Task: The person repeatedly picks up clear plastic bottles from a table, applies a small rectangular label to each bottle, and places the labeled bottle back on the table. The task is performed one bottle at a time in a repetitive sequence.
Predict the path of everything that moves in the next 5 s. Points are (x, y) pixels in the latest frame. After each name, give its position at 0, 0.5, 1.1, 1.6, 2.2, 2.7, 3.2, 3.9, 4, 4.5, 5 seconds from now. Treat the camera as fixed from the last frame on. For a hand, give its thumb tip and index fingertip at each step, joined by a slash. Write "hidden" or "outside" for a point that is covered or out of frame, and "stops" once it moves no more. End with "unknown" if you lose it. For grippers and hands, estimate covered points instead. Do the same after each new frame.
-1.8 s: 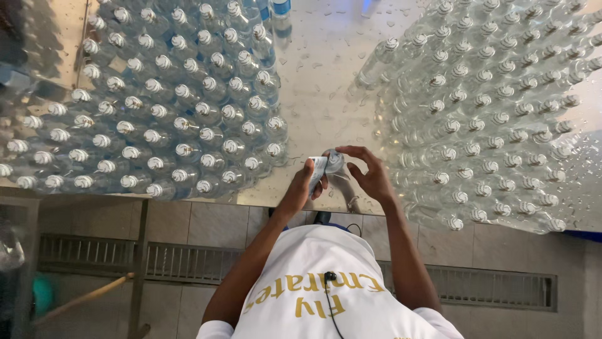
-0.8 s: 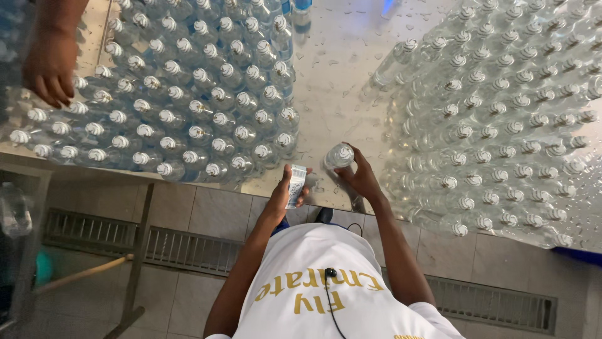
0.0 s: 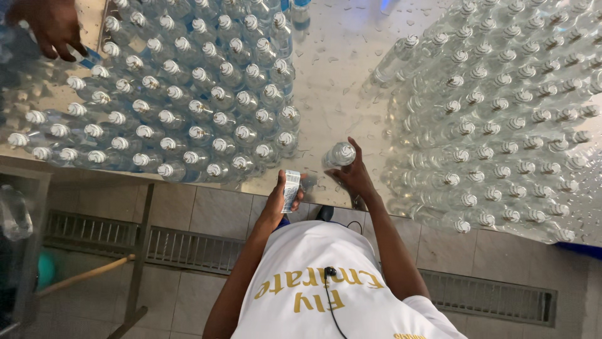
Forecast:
stack of printed labels: (291, 190) (290, 189) (285, 191) (267, 208) (279, 203) (301, 184) (310, 196) (304, 193) (300, 190) (318, 174) (317, 174)
clear plastic bottle: (340, 156) (338, 155) (333, 123) (310, 24) (283, 36) stops
clear plastic bottle: (394, 62) (394, 62) (394, 62) (394, 62) (391, 64) (342, 131) (338, 155) stops
blue and white sleeve label: (335, 161) (334, 160) (331, 130) (310, 32) hidden hidden hidden hidden hidden hidden hidden
blue and white sleeve label: hidden hidden hidden hidden hidden hidden hidden (318, 179) (324, 165) (346, 161) (339, 156)
left hand: (280, 170)/(304, 176) (279, 169)/(304, 175) (275, 172)/(299, 177) (254, 193)/(280, 192) (268, 185)/(293, 189) (289, 162)/(320, 173) (307, 170)/(330, 193) (299, 168)/(324, 190) (292, 167)/(318, 184) (307, 152)/(334, 151) (306, 155)/(330, 152)
right hand: (326, 173)/(347, 140) (326, 166)/(340, 140) (324, 137)/(341, 119) (298, 48)/(320, 30) (375, 69)/(405, 69) (329, 137)/(354, 130) (329, 186)/(335, 177) (334, 173)/(332, 168) (337, 161)/(336, 156) (356, 147)/(356, 143) (349, 147)/(349, 143)

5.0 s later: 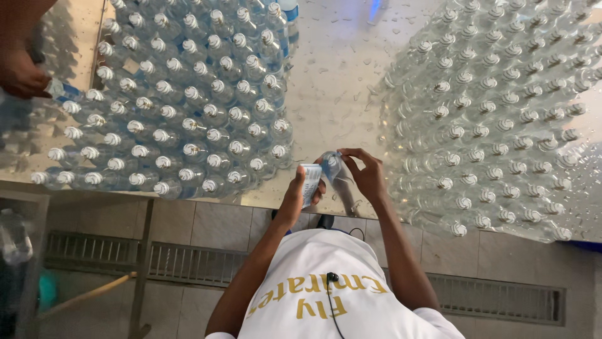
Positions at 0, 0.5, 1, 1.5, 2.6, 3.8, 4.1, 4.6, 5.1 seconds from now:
stack of printed labels: (309, 184) (307, 173) (287, 205) (283, 210) (268, 215) (308, 201) (312, 207) (311, 212) (307, 208)
clear plastic bottle: (330, 164) (331, 164) (329, 165) (329, 163) (280, 26) stops
left hand: (298, 166)/(322, 161) (298, 154)/(320, 155) (276, 186)/(299, 188) (270, 191)/(294, 191) (253, 198)/(279, 196) (298, 176)/(326, 185) (310, 185)/(331, 199) (312, 188)/(329, 204) (306, 184)/(326, 203)
right hand: (340, 156)/(339, 152) (330, 179)/(332, 138) (322, 179)/(331, 147) (319, 181)/(330, 149) (346, 121)/(367, 104) (321, 176)/(352, 160) (324, 200)/(329, 187) (320, 201)/(327, 191) (327, 193)/(326, 186)

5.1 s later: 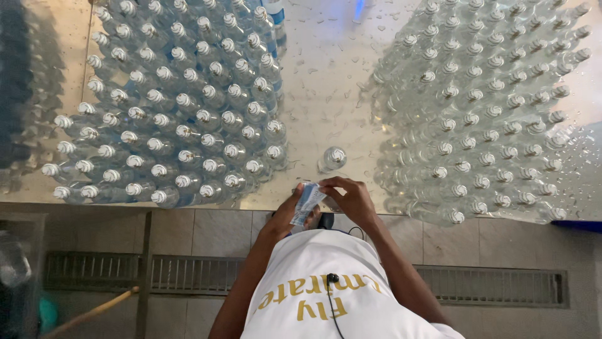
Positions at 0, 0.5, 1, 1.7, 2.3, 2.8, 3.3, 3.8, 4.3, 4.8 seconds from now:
stack of printed labels: (303, 206) (300, 181) (310, 177) (316, 162) (302, 218) (297, 216) (280, 216) (279, 209) (323, 205) (324, 206)
clear plastic bottle: (333, 160) (333, 160) (333, 160) (338, 158) (332, 160) (331, 162) (294, 114) (287, 112) stops
clear plastic bottle: (436, 213) (436, 213) (436, 213) (436, 213) (436, 213) (436, 213) (436, 213) (436, 213) (436, 213) (371, 182)
blue and white sleeve label: (312, 198) (339, 161) (335, 158) (337, 159) (330, 166) (329, 167) (294, 119) hidden hidden hidden
left hand: (301, 182)/(321, 200) (284, 164)/(314, 162) (295, 162)/(322, 156) (312, 142)/(331, 164) (290, 203)/(311, 201) (284, 199)/(305, 198) (269, 199)/(290, 203) (271, 191)/(292, 199) (322, 183)/(340, 196) (316, 185)/(338, 192)
right hand: (321, 190)/(321, 183) (341, 149)/(342, 143) (341, 145)/(340, 139) (338, 173)/(342, 130) (328, 175)/(334, 141) (323, 175)/(331, 145) (286, 131)/(296, 108) (296, 135)/(306, 107) (414, 221)/(445, 229) (363, 186)/(385, 173)

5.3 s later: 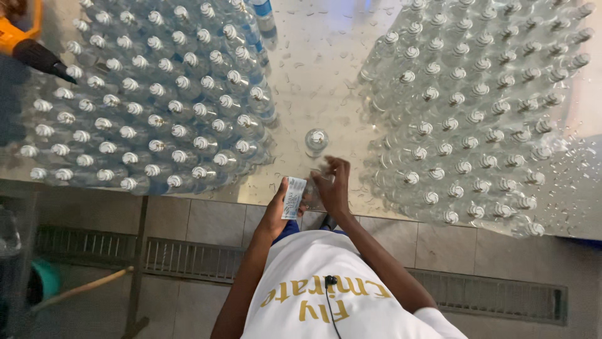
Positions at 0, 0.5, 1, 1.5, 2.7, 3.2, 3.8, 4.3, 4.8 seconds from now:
stack of printed labels: (293, 198) (302, 202) (294, 196) (279, 176) (289, 152) (277, 192) (273, 193) (267, 201) (256, 201)
clear plastic bottle: (316, 142) (316, 142) (316, 142) (316, 142) (314, 140) (316, 144) (315, 144) (296, 97) (259, 41)
blue and white sleeve label: hidden (307, 194) (302, 187) (301, 136) (313, 142) (312, 149) (312, 149) (296, 102) hidden
left hand: (285, 179)/(308, 186) (303, 180)/(317, 193) (289, 174)/(311, 190) (263, 160)/(292, 160) (280, 133)/(300, 148) (266, 176)/(286, 183) (262, 178)/(282, 184) (256, 186)/(276, 191) (244, 186)/(266, 190)
right hand: (312, 172)/(327, 162) (313, 190)/(316, 178) (313, 175)/(310, 171) (315, 136)/(313, 130) (312, 158)/(316, 115) (310, 158)/(317, 127) (307, 161)/(322, 128) (291, 112)/(306, 89) (281, 74)/(295, 47)

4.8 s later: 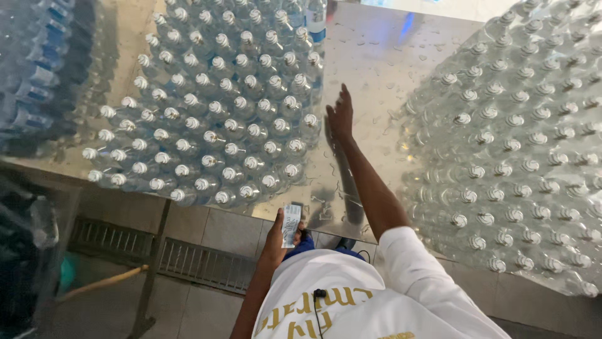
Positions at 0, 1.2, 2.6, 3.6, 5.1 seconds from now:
stack of printed labels: (291, 225) (329, 216) (331, 217) (341, 203) (313, 221)
clear plastic bottle: hidden (373, 178) (364, 202) (367, 198) (356, 191)
blue and white sleeve label: hidden hidden (365, 200) (365, 199) (350, 193)
left hand: (281, 210)/(301, 215) (322, 196)/(341, 210) (321, 198)/(346, 198) (342, 186)/(357, 192) (307, 204)/(324, 204)
right hand: (329, 104)/(346, 81) (358, 182)/(384, 181) (375, 193)/(374, 189) (364, 212)/(372, 174) (346, 201)/(353, 186)

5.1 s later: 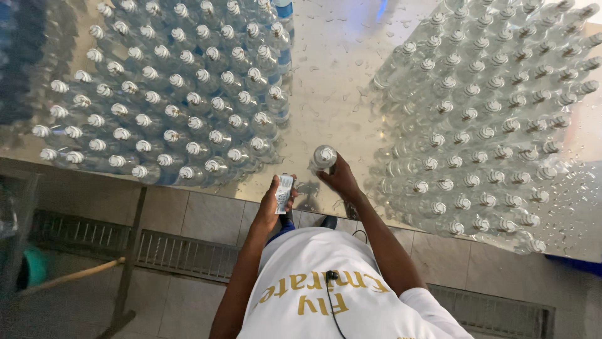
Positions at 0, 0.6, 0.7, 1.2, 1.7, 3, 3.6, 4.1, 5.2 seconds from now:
stack of printed labels: (283, 194) (264, 207) (266, 205) (303, 202) (313, 208) (311, 219) (304, 221) (296, 202) (312, 187)
clear plastic bottle: (323, 159) (298, 81) (293, 77) stops
clear plastic bottle: hidden hidden hidden hidden (415, 205) (336, 185) stops
blue and white sleeve label: (319, 164) (299, 87) (294, 83) hidden hidden hidden hidden hidden hidden
blue and white sleeve label: hidden hidden hidden hidden hidden hidden (313, 215) (336, 194) (343, 185)
left hand: (276, 176)/(295, 177) (255, 189)/(276, 189) (257, 187)/(277, 189) (306, 183)/(319, 194) (317, 189)/(331, 199) (323, 199)/(328, 217) (326, 201)/(322, 199) (290, 182)/(314, 193) (308, 167)/(329, 170)
right hand: (315, 171)/(322, 157) (294, 104)/(307, 86) (290, 101)/(300, 80) (382, 220)/(390, 217) (389, 192)/(419, 202) (320, 217)/(327, 203) (322, 209)/(325, 200) (338, 180)/(335, 173) (340, 198)/(344, 163)

